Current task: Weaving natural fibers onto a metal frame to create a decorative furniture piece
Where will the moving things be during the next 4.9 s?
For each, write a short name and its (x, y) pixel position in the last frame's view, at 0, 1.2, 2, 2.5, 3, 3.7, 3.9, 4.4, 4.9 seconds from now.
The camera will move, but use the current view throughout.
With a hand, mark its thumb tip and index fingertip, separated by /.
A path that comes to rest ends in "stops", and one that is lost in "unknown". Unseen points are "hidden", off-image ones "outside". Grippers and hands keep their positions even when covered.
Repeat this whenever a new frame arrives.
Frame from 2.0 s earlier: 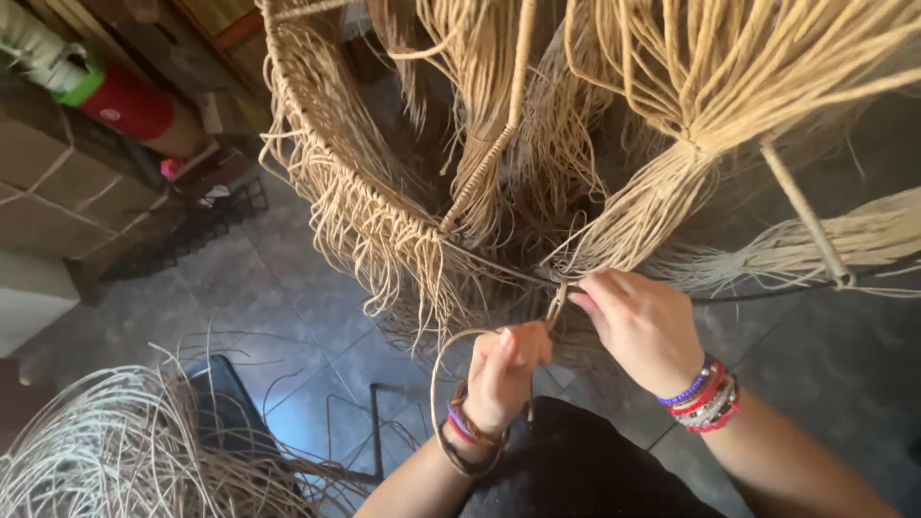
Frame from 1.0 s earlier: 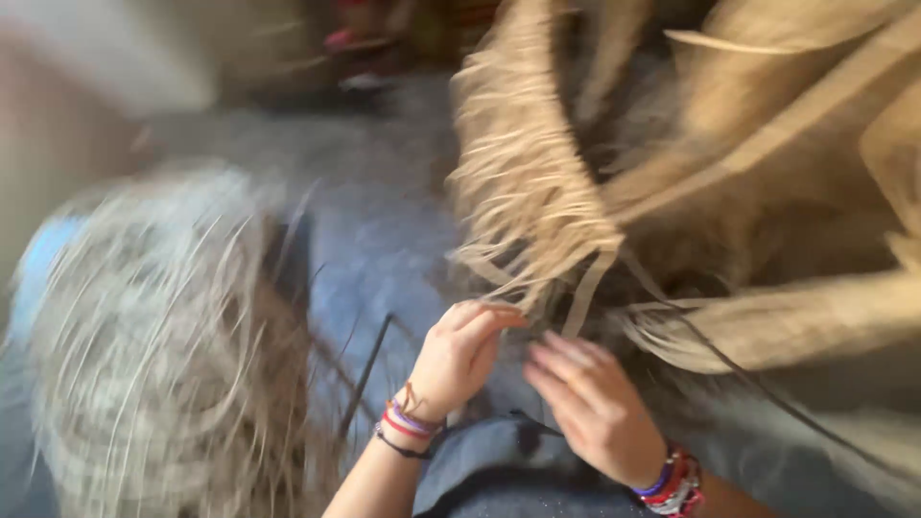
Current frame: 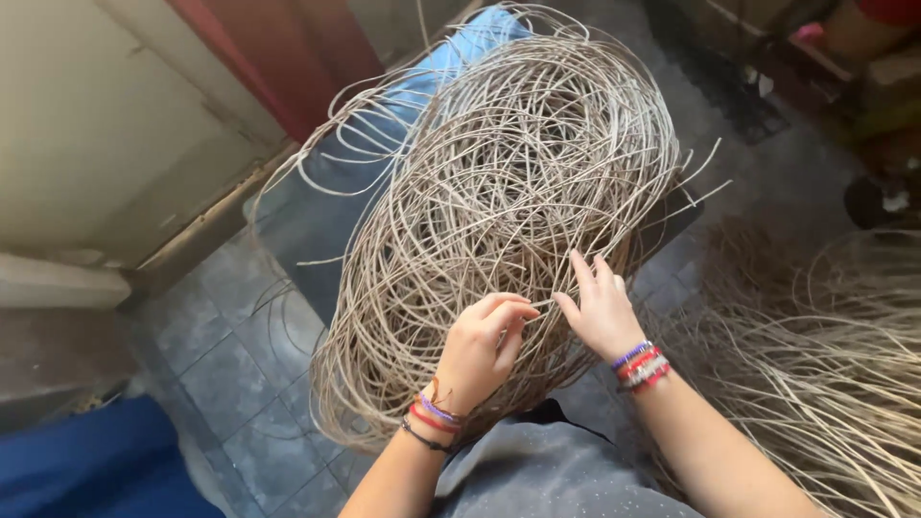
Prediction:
single tan fiber strand: hidden (636, 506) (592, 463) (527, 465) (424, 454) (323, 412) (381, 415) (501, 383) (542, 446)
left hand: (521, 324)/(536, 315) outside (504, 417)/(545, 432) (386, 425)/(412, 447) (316, 442)/(337, 456) (327, 466)/(359, 471) (319, 437)/(334, 446) outside (486, 353)/(495, 380)
right hand: (557, 295)/(575, 251) (688, 480)/(655, 462) (677, 486)/(644, 486) (630, 481)/(604, 485) (509, 454)/(498, 441) (425, 441)/(414, 446) (467, 449)/(463, 455) (536, 447)/(516, 435) (587, 514)/outside

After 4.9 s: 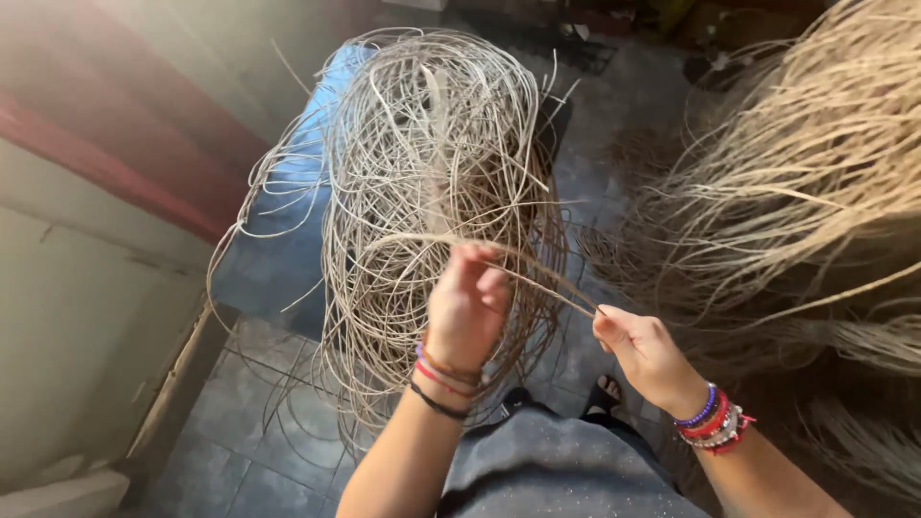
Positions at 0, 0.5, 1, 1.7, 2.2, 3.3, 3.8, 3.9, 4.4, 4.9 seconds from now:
single tan fiber strand: (540, 285) (524, 294) (554, 263) (722, 342) (862, 422) outside outside outside outside outside
left hand: (460, 242)/(476, 255) (556, 300)/(579, 301) (550, 262)/(583, 265) (729, 300)/(757, 308) (899, 380)/(919, 393) (918, 376)/outside outside/(884, 368) outside outside outside
right hand: (601, 315)/(605, 350) (597, 329)/(577, 345) (625, 350)/(617, 382) (728, 389)/(688, 383) (853, 471)/(799, 453) outside outside outside outside outside

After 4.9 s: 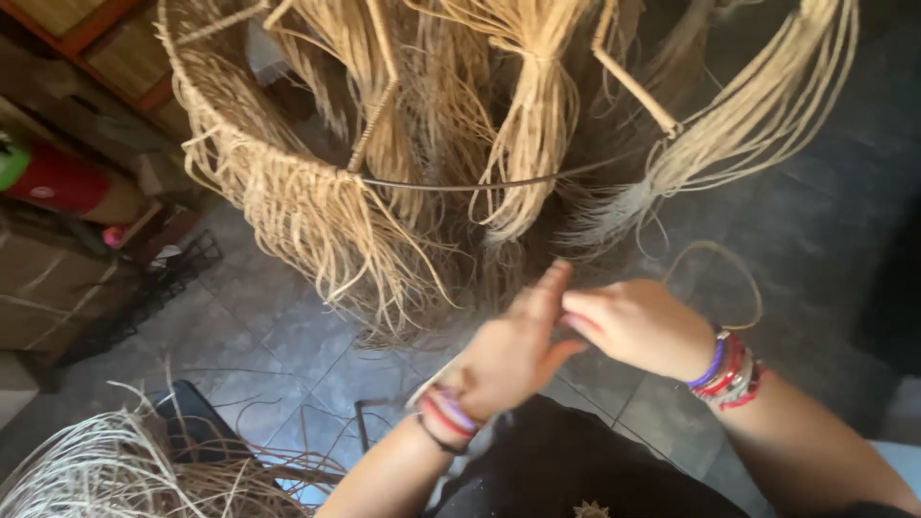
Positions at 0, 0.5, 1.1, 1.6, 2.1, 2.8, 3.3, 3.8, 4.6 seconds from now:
single tan fiber strand: (564, 309) (536, 299) (537, 246) (525, 243) (519, 213) (474, 241) (528, 184) (524, 189) (519, 208)
left hand: (585, 347)/(567, 258) (544, 329)/(537, 277) (492, 254)/(498, 252) (482, 242)/(488, 239) (469, 263)/(462, 297) (547, 259)/(542, 269) (542, 183)/(531, 179) (564, 258)/(550, 253) (556, 242)/(567, 245)
right hand: (575, 323)/(553, 307) (550, 310)/(533, 304) (586, 241)/(570, 243) (578, 249)/(553, 237) (585, 195)/(560, 184) (561, 237)/(546, 216) (561, 216)/(564, 194) (549, 230)/(551, 240) (554, 227)/(537, 217)

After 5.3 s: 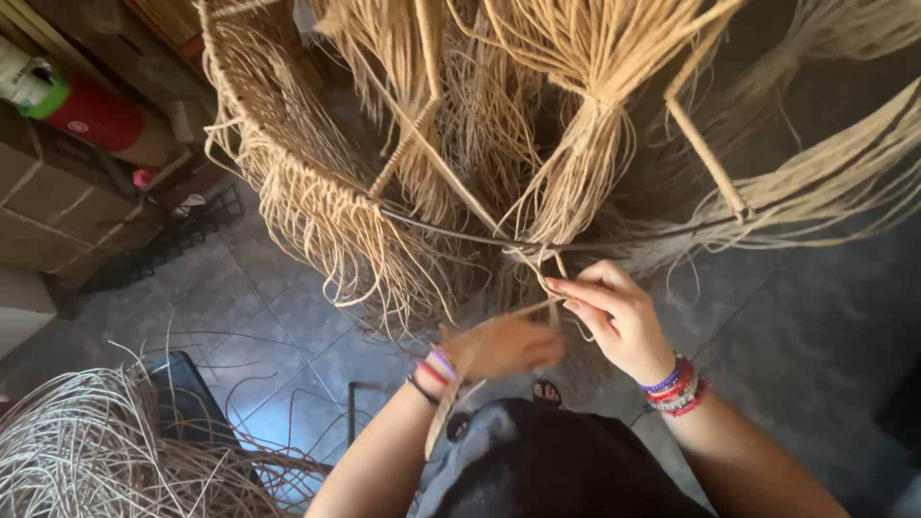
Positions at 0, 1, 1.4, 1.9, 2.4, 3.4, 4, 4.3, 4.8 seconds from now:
round metal frame with fiber fringe: (511, 108) (511, 108) (511, 108) (511, 108) (511, 108) (517, 128) (515, 117) (305, 329) (305, 329)
single tan fiber strand: (544, 281) (533, 293) (529, 300) (512, 281) (517, 260) (417, 280) (391, 251) (442, 337) hidden
left hand: (562, 355)/(547, 359) (552, 336)/(526, 341) (507, 336)/(491, 273) (460, 233)/(482, 281) (448, 164)/(456, 214) (444, 285)/(451, 325) (392, 302)/(420, 304) (404, 336)/(435, 314) outside
right hand: (566, 299)/(552, 281) (554, 296)/(540, 282) (545, 305)/(535, 292) (543, 306)/(545, 294) (544, 313)/(526, 312) (526, 287)/(533, 278) (535, 267)/(543, 258) (499, 303)/(487, 276) outside

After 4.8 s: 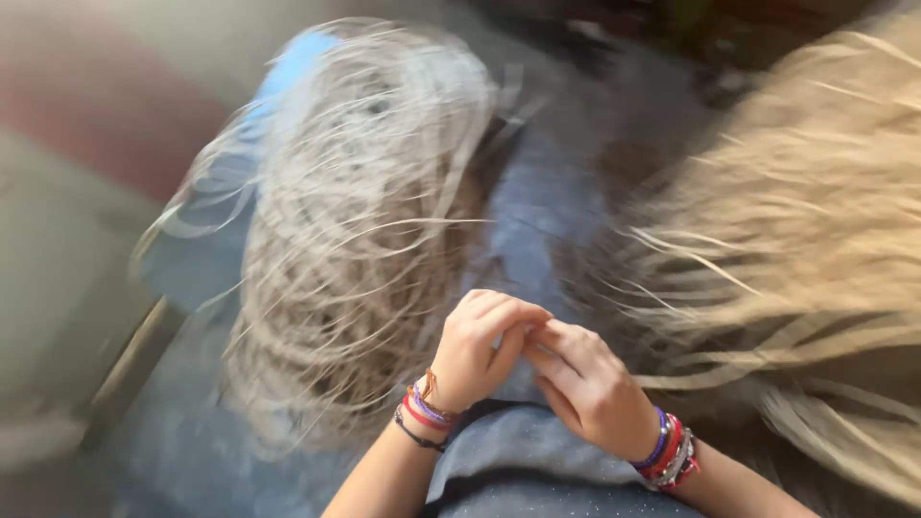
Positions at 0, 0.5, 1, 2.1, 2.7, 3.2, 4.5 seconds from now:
single tan fiber strand: hidden hidden (393, 221) (416, 277) (425, 283) (440, 260) (424, 238)
left hand: (521, 318)/(542, 322) (343, 295)/(353, 282) (348, 284)/(360, 276) (406, 284)/(423, 309) (370, 249)/(389, 259) (360, 207)/(370, 196) (341, 215)/(360, 226)
right hand: (541, 377)/(526, 348) (403, 291)/(394, 252) (395, 243)/(380, 229) (448, 245)/(446, 247) (490, 270)/(491, 275) (491, 274)/(484, 289) (506, 262)/(505, 274)

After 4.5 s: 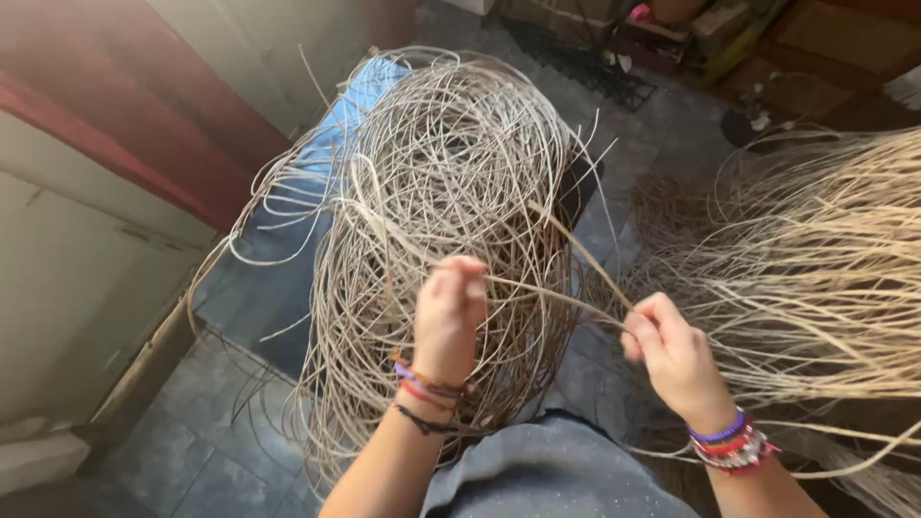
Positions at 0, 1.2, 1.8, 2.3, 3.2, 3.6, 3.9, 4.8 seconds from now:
single tan fiber strand: (554, 295) (530, 320) (582, 290) (653, 356) outside outside outside outside
left hand: (478, 270)/(498, 283) (447, 247)/(467, 254) (632, 376)/(626, 400) (654, 317)/(696, 324) outside outside outside outside
right hand: (633, 321)/(629, 332) (620, 318)/(615, 328) (597, 291)/(597, 306) (664, 405)/(661, 426) outside outside outside outside

